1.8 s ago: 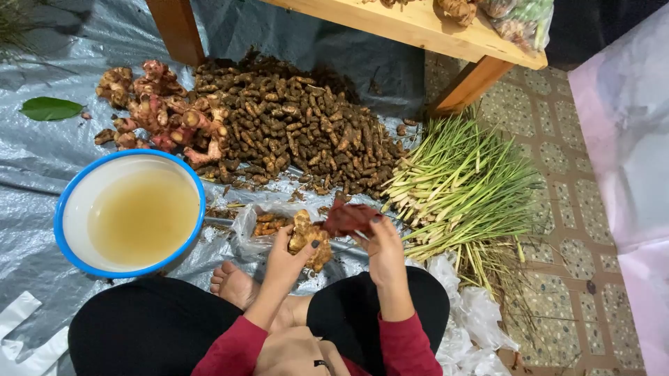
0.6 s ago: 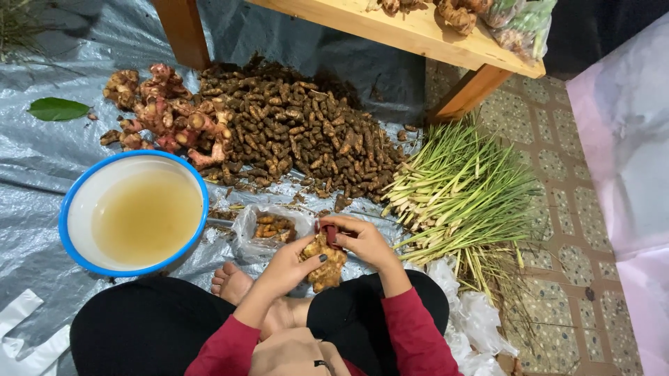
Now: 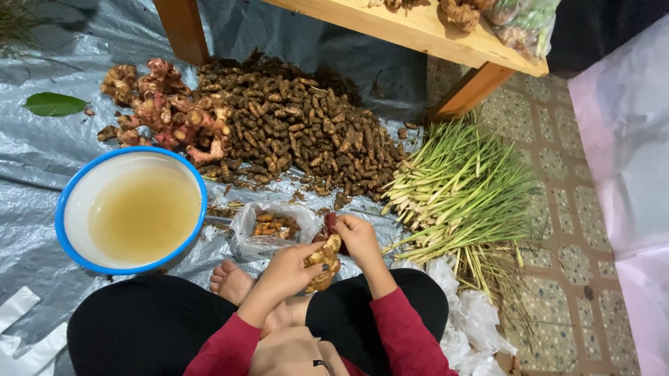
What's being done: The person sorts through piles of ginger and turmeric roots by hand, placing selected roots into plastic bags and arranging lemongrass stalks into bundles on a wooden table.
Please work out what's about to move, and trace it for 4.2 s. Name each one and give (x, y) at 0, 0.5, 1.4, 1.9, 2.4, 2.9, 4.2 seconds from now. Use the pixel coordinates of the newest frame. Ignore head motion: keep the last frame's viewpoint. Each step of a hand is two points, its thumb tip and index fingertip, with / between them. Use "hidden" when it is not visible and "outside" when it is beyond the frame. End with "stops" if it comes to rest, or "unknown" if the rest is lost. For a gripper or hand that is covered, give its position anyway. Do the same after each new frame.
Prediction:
knobby pale ginger root: (322, 262) (320, 260) (310, 270) (311, 271) (309, 267) (302, 269) (315, 260)
dark red cloth: (329, 227) (335, 231) (333, 251) (336, 250) (329, 242) (316, 247) (335, 231)
left hand: (324, 268)/(325, 244) (322, 263)/(319, 241) (317, 269)/(315, 248) (309, 270)/(314, 250) (315, 266)/(313, 244) (308, 266)/(306, 245) (319, 264)/(313, 245)
right hand: (333, 224)/(328, 225) (339, 230)/(334, 226) (335, 245)/(325, 238) (334, 241)/(328, 240) (332, 243)/(323, 238) (320, 248)/(313, 243) (343, 222)/(339, 215)

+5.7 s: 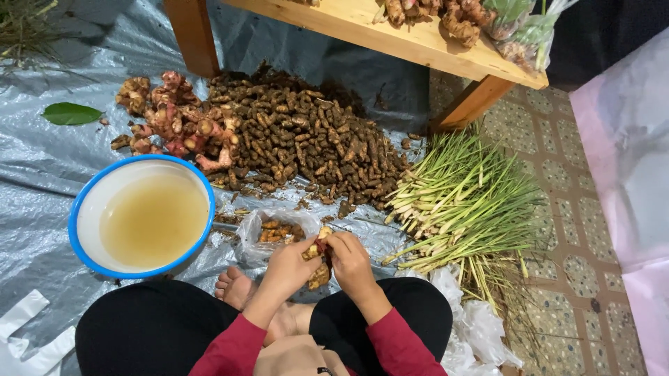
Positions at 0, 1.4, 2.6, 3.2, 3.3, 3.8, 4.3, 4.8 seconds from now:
knobby pale ginger root: (318, 257) (327, 247) (318, 246) (320, 245) (320, 247) (322, 250) (323, 255) (315, 250)
dark red cloth: (328, 252) (347, 233) (333, 237) (341, 234) (338, 237) (340, 242) (342, 232) (329, 246)
right hand: (331, 242)/(322, 238) (349, 230)/(350, 227) (331, 232)/(336, 232) (339, 225)/(343, 223) (336, 234)/(339, 229) (337, 237)/(339, 233) (342, 224)/(345, 223) (329, 239)/(336, 239)

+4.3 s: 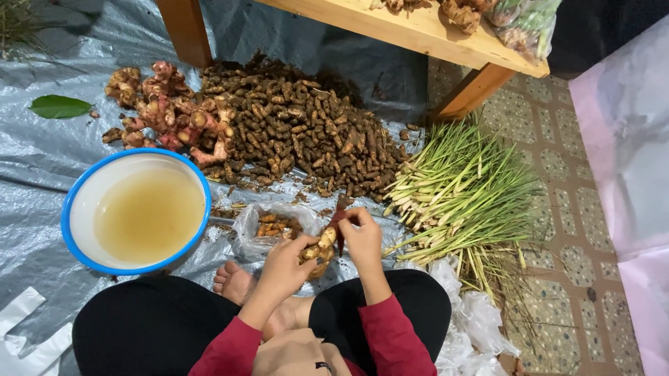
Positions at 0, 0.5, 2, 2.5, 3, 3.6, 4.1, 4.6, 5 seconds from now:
knobby pale ginger root: (319, 252) (311, 247) (311, 241) stops
dark red cloth: (339, 228) (325, 242) (342, 233) (329, 234) (333, 231) (331, 231) (336, 226) (336, 225) (330, 229)
left hand: (315, 261)/(317, 241) (317, 253)/(314, 237) (306, 242)/(299, 233) (310, 245)/(302, 235) (307, 242)/(300, 231) (309, 240)/(302, 232) (306, 242)/(298, 233) (301, 244)/(296, 233) (297, 247)/(292, 236)
right hand: (339, 220)/(342, 218) (325, 235)/(332, 235) (345, 228)/(347, 223) (326, 235)/(331, 233) (330, 236)/(335, 236) (327, 233)/(333, 233) (336, 227)/(340, 226) (342, 226)/(344, 223) (335, 235)/(338, 228)

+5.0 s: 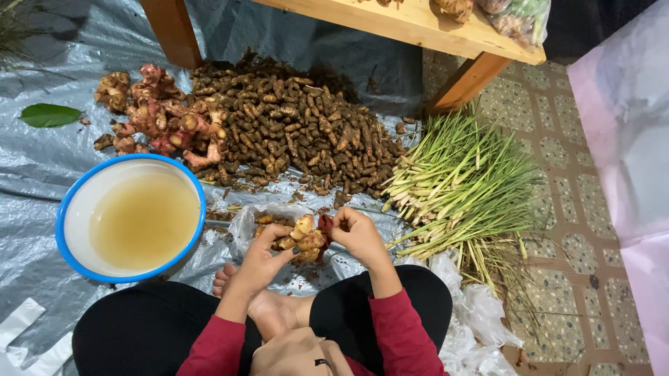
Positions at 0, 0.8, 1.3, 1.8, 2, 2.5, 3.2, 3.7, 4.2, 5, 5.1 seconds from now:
knobby pale ginger root: (304, 239) (297, 231) (296, 233) (305, 234) (304, 231) (303, 227) (295, 226) (296, 226) (302, 229) stops
dark red cloth: (326, 228) (329, 232) (327, 235) (318, 229) (313, 227) (313, 224) (327, 227) (325, 224) (329, 218) (319, 225) (318, 226)
left hand: (293, 248)/(287, 237) (290, 226)/(281, 220) (272, 215)/(302, 223) (286, 218)/(306, 224) (290, 217)/(307, 224) (295, 213)/(298, 218) (265, 214)/(292, 215) (271, 219)/(288, 215) (277, 221)/(293, 217) (295, 234)/(301, 215) (296, 234)/(301, 216)
right hand: (331, 234)/(334, 227) (333, 225)/(336, 219) (336, 222)/(339, 220) (319, 232)/(321, 228) (309, 233)/(314, 230) (310, 230)/(314, 230) (335, 222)/(334, 219) (327, 222)/(327, 219) (335, 213)/(332, 209) (316, 222)/(319, 216) (319, 224)/(320, 216)

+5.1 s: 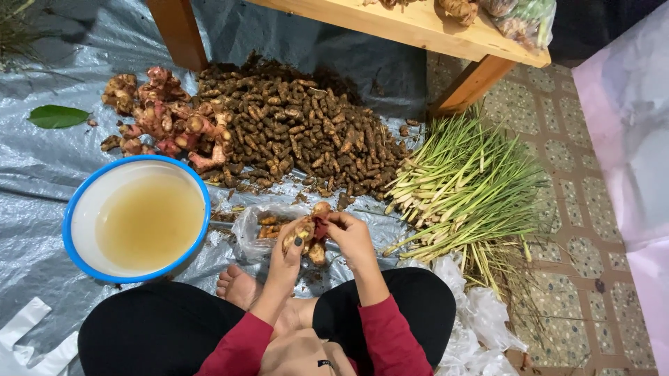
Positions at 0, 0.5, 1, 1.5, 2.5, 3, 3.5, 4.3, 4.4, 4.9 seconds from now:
dark red cloth: (321, 228) (323, 223) (325, 226) (327, 226) (322, 219) (328, 221) (327, 220) (322, 250) (328, 230) (332, 234)
left hand: (300, 235)/(304, 218) (308, 236)/(308, 220) (307, 236)/(307, 222) (288, 227)/(299, 219) (298, 231)/(301, 215) (289, 225)/(290, 212) (292, 225)/(289, 216) (287, 219)/(300, 220) (285, 223)/(298, 221) (275, 217)/(299, 220)

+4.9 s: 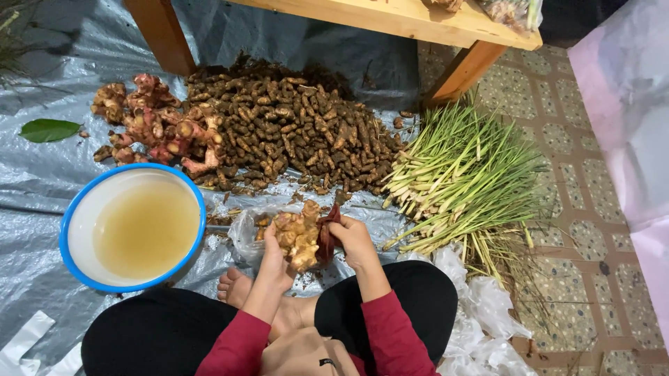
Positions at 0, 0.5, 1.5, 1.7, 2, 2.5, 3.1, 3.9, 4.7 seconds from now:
knobby pale ginger root: (299, 235) (299, 233) (303, 232) (304, 230) (308, 232) (308, 233) (295, 219) (289, 213) (296, 224)
dark red cloth: (328, 233) (332, 227) (334, 227) (330, 233) (327, 234) (330, 234) (324, 244) (312, 245) (322, 247)
left hand: (270, 219)/(295, 220) (274, 217)/(296, 224) (277, 214)/(294, 221) (283, 206)/(286, 216) (286, 221)/(284, 221) (291, 226)/(287, 224) (278, 215)/(273, 216) (266, 209)/(275, 211) (269, 216)/(289, 220)
right hand: (327, 227)/(323, 222) (337, 216)/(333, 222) (341, 219)/(336, 223) (325, 231)/(324, 228) (319, 240)/(321, 234) (327, 241)/(325, 235) (335, 250)/(326, 229) (315, 241)/(311, 236) (326, 229)/(334, 235)

